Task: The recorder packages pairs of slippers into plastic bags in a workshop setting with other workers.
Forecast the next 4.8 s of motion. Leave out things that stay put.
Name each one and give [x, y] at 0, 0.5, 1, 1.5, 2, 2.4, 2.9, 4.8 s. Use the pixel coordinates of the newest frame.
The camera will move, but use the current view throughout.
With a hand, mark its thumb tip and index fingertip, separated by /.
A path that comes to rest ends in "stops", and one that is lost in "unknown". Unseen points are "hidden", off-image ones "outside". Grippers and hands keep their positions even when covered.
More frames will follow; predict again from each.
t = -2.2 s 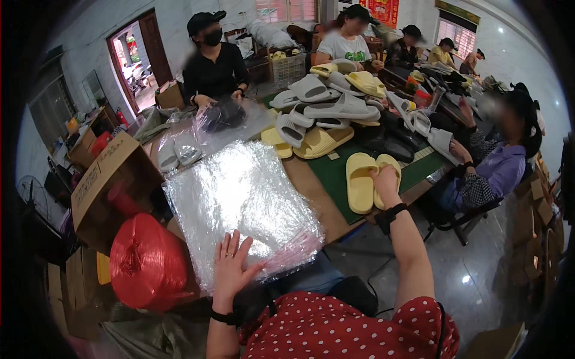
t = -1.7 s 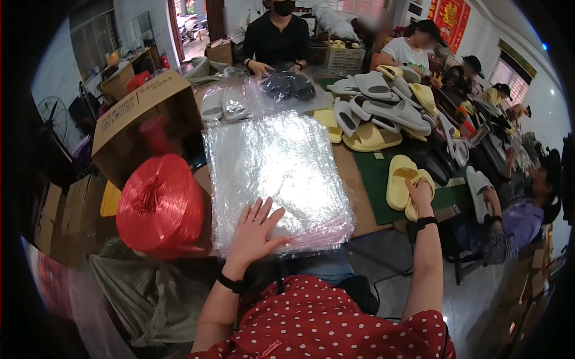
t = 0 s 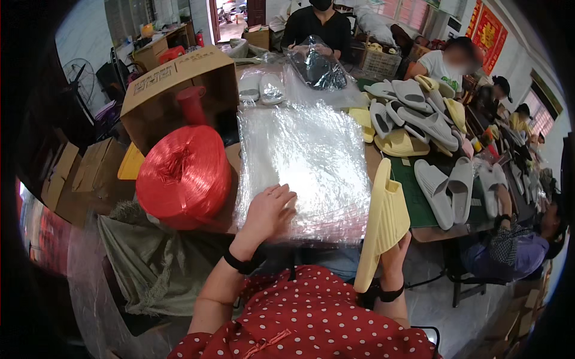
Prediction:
pair of yellow slippers: [384, 220] [336, 232] [316, 188] [307, 155] [309, 161] [309, 161] [309, 161] [317, 167]
left hand: [294, 214]/[295, 195] [298, 193]/[303, 185] [322, 219]/[335, 209] [303, 214]/[315, 210] [271, 220]/[263, 190] [251, 212]/[250, 194] [245, 220]/[252, 202] [266, 192]/[258, 200]
right hand: [385, 226]/[386, 214] [347, 243]/[347, 233] [320, 203]/[322, 194] [306, 174]/[307, 159] [311, 222]/[315, 207] [360, 196]/[368, 186] [370, 218]/[359, 206] [307, 210]/[312, 188]

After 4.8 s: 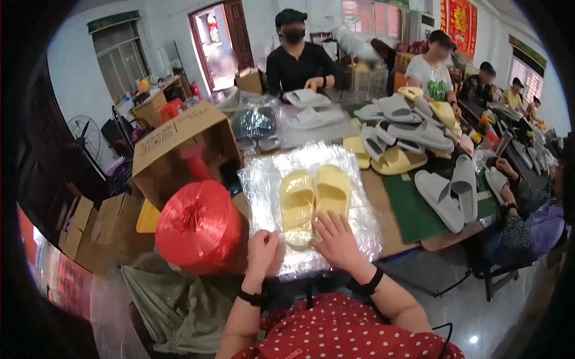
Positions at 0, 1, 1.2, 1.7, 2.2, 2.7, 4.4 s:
pair of yellow slippers: [314, 203] [309, 201] [314, 202] [311, 194] [313, 191] [306, 195] hidden
clear plastic bag: [310, 208] [306, 204] [310, 205] [309, 200] [310, 193] [303, 195] hidden
left hand: [275, 232]/[269, 240] [298, 233]/[275, 217] [301, 235]/[280, 217] [290, 231]/[272, 211] [287, 243]/[282, 226] [302, 254]/[297, 233] [190, 273]/[181, 279]
right hand: [314, 243]/[315, 222] [327, 230]/[338, 210] [331, 230]/[341, 211] [324, 230]/[336, 209] [331, 237]/[341, 214] [321, 244]/[330, 221] [329, 235]/[339, 219]

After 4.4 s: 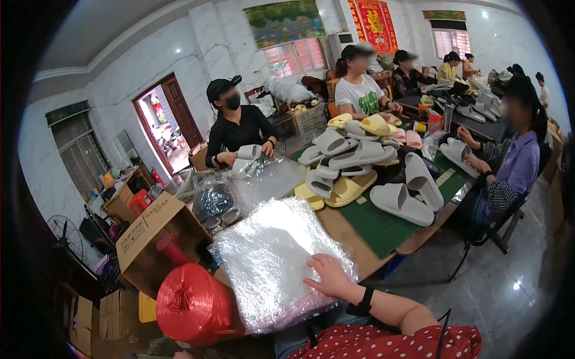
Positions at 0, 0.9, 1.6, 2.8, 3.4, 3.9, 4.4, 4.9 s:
pair of grey slippers: [410, 194] [402, 198] [292, 186] [277, 266] [276, 264] [280, 253] [283, 266] [282, 265]
left hand: [199, 352]/[193, 358] [292, 300]/[280, 282] [294, 301]/[282, 283] [297, 302]/[285, 286] [291, 303]/[283, 288] [291, 302]/[279, 287] [291, 303]/[279, 288] [288, 303]/[275, 289]
right hand: [306, 280]/[310, 263] [423, 200]/[429, 195] [345, 197]/[338, 187] [275, 288]/[276, 260] [273, 267]/[280, 251] [283, 258]/[290, 249] [284, 268]/[291, 256] [283, 268]/[289, 257]

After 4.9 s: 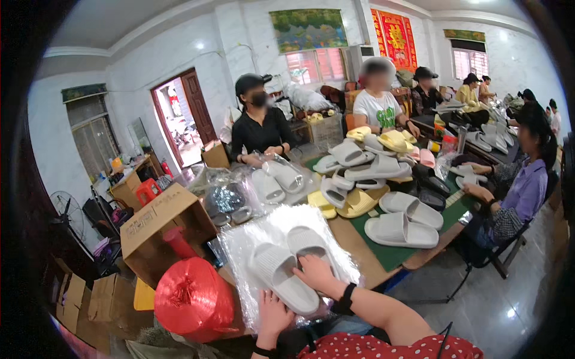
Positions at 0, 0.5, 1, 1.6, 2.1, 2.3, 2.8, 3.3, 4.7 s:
pair of grey slippers: [294, 267] [295, 264] [296, 267] [294, 269] [302, 257] [332, 253] [375, 260] [359, 273] [302, 271]
left hand: [293, 306]/[282, 290] [295, 305]/[284, 288] [296, 308]/[286, 291] [295, 306]/[286, 290] [307, 308]/[290, 286] [311, 304]/[290, 280] [303, 303]/[293, 281] [295, 291]/[294, 287] [310, 298]/[321, 287]
right hand: [294, 270]/[302, 261] [295, 268]/[302, 259] [296, 271]/[303, 262] [294, 272]/[302, 264] [307, 254]/[313, 255] [342, 257]/[340, 255] [377, 268]/[373, 260] [368, 279]/[363, 268] [313, 287]/[310, 282]

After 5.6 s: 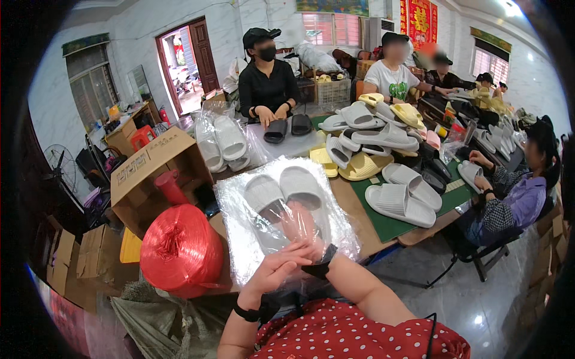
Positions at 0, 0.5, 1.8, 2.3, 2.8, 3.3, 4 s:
left hand: [294, 263]/[307, 263] [272, 271]/[259, 244] outside/[221, 358] unknown
right hand: [281, 219]/[285, 215] [287, 262]/[286, 244] [341, 251]/[327, 236] stops

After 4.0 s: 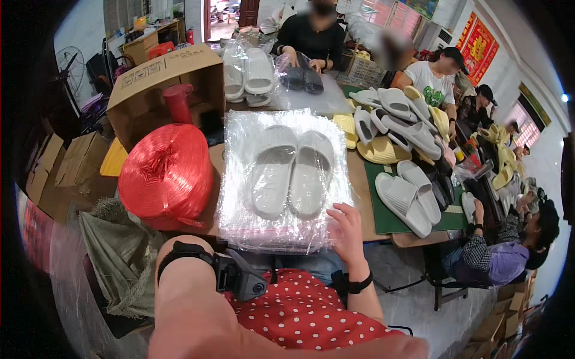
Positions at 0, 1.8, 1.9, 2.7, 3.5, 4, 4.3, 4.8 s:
pair of grey slippers: [292, 172] [292, 172] [292, 172] [292, 172] [293, 167] [290, 164] [291, 162] [297, 148]
clear plastic bag: [286, 181] [286, 181] [286, 181] [288, 180] [286, 177] [284, 173] [284, 171] [289, 146]
right hand: [333, 227]/[331, 213] [332, 226]/[330, 218] [332, 223]/[332, 216] [348, 200]/[345, 206] [300, 203]/[310, 193] [301, 198]/[313, 190] [303, 200]/[314, 191] [320, 212]/[322, 193]

